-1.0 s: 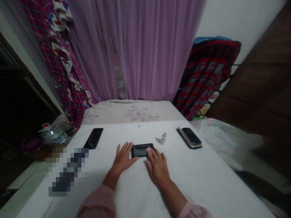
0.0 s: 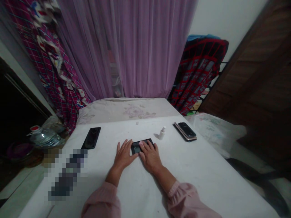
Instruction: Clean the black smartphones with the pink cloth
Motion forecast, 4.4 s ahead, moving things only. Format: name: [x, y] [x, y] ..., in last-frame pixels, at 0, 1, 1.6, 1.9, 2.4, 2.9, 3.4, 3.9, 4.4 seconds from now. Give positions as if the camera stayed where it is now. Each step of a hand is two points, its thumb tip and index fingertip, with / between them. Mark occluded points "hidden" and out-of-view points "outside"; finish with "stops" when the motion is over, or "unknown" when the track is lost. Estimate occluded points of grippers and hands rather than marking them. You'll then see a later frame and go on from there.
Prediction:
pink cloth: [142, 144] [149, 147] [139, 152] [135, 144] [136, 147] [139, 152] [147, 142] [141, 145] [138, 148]
right hand: [141, 152]/[140, 143] [148, 155]/[145, 146] [140, 159]/[136, 150] [135, 150]/[133, 143] [136, 154]/[134, 147] [138, 161]/[136, 151] [146, 148]/[144, 141] [140, 150]/[139, 143] [137, 157]/[136, 147]

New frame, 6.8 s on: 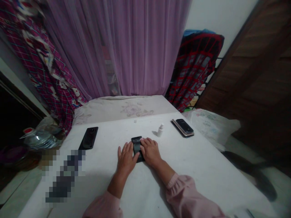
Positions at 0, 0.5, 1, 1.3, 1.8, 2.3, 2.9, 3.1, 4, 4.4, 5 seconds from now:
pink cloth: [142, 140] [144, 147] [147, 139] [147, 142] [140, 136] [145, 141] [146, 143] [143, 138] [138, 147] [141, 140] [138, 141]
right hand: [141, 146]/[140, 140] [144, 153]/[142, 146] [147, 142]/[144, 138] [149, 149]/[145, 141] [141, 142]/[138, 136] [146, 148]/[143, 140] [146, 150]/[144, 142] [143, 145]/[141, 137] [139, 157]/[137, 147] [139, 149]/[140, 140] [137, 151]/[136, 142]

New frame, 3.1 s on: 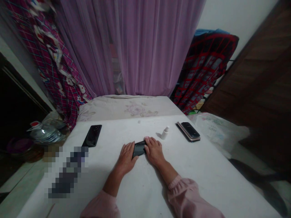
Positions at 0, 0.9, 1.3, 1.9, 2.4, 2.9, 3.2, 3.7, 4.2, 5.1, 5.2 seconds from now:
pink cloth: [146, 139] [141, 149] [145, 141] [141, 142] [149, 144] [136, 144] [133, 148] [147, 151] [140, 141] [148, 150] [150, 147]
right hand: [146, 146]/[145, 139] [142, 159]/[140, 148] [143, 151]/[143, 141] [140, 152]/[140, 143] [148, 152]/[148, 143] [135, 153]/[134, 144] [134, 158]/[132, 148] [149, 161]/[145, 150] [141, 150]/[138, 141] [151, 159]/[145, 150] [152, 155]/[147, 146]

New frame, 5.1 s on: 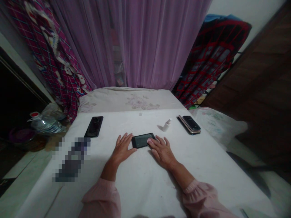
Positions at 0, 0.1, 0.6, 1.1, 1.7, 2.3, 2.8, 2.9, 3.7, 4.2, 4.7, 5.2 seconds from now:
pink cloth: [150, 141] [151, 138] [137, 137] [152, 134] [153, 134] [137, 142] [151, 144] [154, 143] [154, 136] [139, 140] [154, 138] [138, 141]
right hand: [152, 149]/[147, 141] [153, 146]/[149, 137] [138, 145]/[135, 136] [153, 142]/[151, 134] [150, 143]/[149, 135] [138, 150]/[135, 141] [153, 153]/[149, 144] [157, 151]/[152, 142] [154, 143]/[151, 135] [139, 149]/[136, 140] [155, 145]/[151, 137] [139, 152]/[135, 142]

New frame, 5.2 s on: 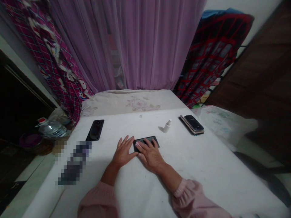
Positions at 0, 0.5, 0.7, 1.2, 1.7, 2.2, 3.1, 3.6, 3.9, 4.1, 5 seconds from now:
pink cloth: [138, 144] [152, 138] [142, 139] [140, 140] [139, 147] [137, 141] [154, 138] [155, 140] [154, 140] [156, 145] [150, 138]
right hand: [139, 155]/[135, 145] [152, 146]/[149, 138] [142, 147]/[140, 138] [140, 148]/[138, 139] [141, 155]/[137, 147] [138, 150]/[135, 141] [155, 144]/[151, 137] [156, 147]/[152, 140] [156, 148]/[152, 140] [158, 153]/[154, 144] [150, 145]/[147, 138]

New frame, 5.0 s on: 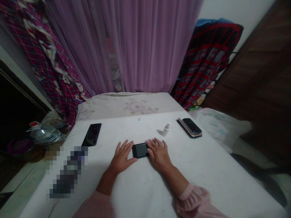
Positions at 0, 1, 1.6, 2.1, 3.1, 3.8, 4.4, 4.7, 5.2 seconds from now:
pink cloth: [149, 142] [167, 151] [169, 151] [168, 153] [152, 141] [153, 145] [152, 142] [153, 146] [152, 145]
left hand: [135, 158]/[135, 143] [133, 156]/[131, 141] [137, 159]/[136, 147] [140, 159]/[142, 150] [145, 151]/[148, 147] stops
right hand: [149, 149]/[146, 142] [169, 146]/[165, 143] [170, 147]/[167, 141] [168, 148]/[165, 143] [153, 143]/[149, 143] [154, 144]/[151, 145] [152, 141]/[150, 141] [153, 144]/[151, 146] [152, 143]/[150, 145]

